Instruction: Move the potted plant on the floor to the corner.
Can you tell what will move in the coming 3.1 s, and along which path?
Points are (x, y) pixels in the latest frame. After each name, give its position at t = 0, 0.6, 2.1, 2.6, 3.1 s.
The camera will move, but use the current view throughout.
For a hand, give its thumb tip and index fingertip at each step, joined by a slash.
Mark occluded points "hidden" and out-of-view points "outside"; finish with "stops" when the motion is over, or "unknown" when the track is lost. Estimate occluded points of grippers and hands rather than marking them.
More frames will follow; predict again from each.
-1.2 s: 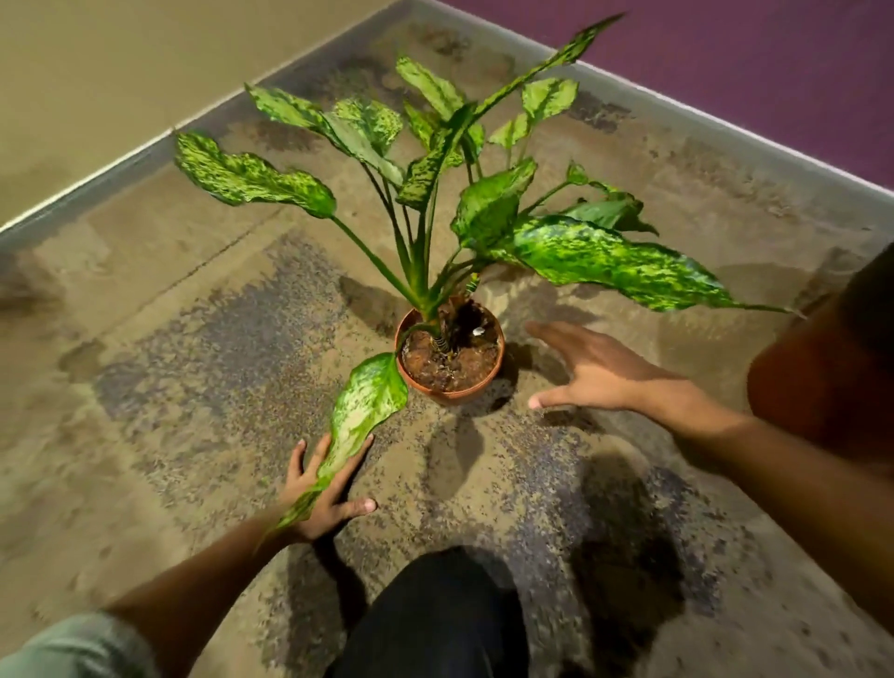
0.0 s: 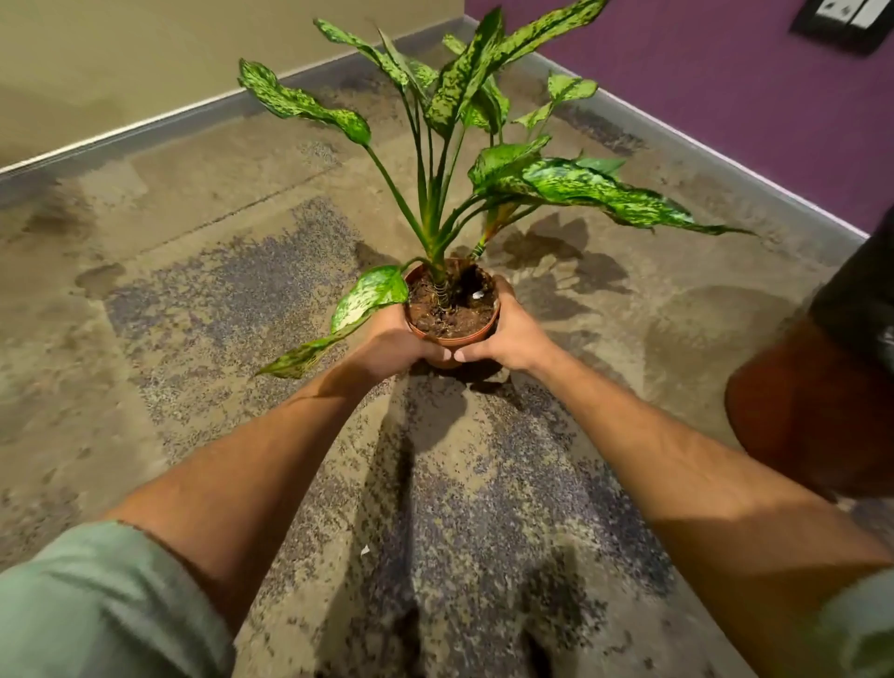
variegated plant in terracotta-colored pot: (451, 301) (430, 213) hidden outside (440, 10)
left hand: (450, 360)/(442, 301) (419, 280)/(402, 186) unknown
right hand: (450, 364)/(480, 289) (435, 284)/(472, 201) unknown

